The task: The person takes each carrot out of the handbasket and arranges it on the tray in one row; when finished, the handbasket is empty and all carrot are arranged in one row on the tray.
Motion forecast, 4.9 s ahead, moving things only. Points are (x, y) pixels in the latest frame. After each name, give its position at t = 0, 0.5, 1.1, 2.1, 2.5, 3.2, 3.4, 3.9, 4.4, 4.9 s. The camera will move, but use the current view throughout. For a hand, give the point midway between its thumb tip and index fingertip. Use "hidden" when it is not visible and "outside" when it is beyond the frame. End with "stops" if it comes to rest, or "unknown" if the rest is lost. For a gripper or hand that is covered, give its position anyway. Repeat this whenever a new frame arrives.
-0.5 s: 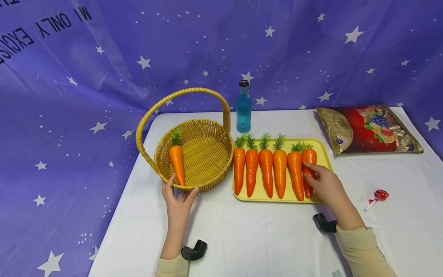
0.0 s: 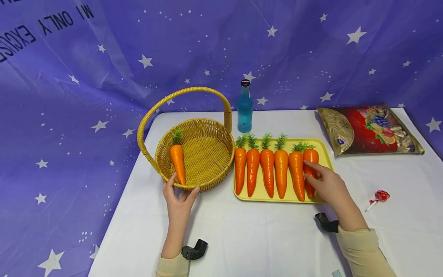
orange toy carrot: (178, 161) (178, 161) (178, 161) (178, 161) (177, 161) (177, 158) (182, 153) (201, 143) (243, 155) (306, 156)
right hand: (305, 169) (305, 160) (227, 150) (175, 165) (170, 167) (172, 166) (178, 162) (198, 154) (242, 167) (302, 164)

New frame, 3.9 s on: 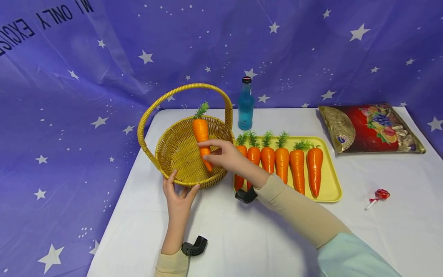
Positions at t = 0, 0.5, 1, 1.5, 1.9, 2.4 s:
orange toy carrot: (202, 141) (244, 153) (307, 154) (331, 166) (328, 166) (326, 166)
right hand: (198, 152) (242, 165) (303, 163) (326, 173) (322, 174) (321, 176)

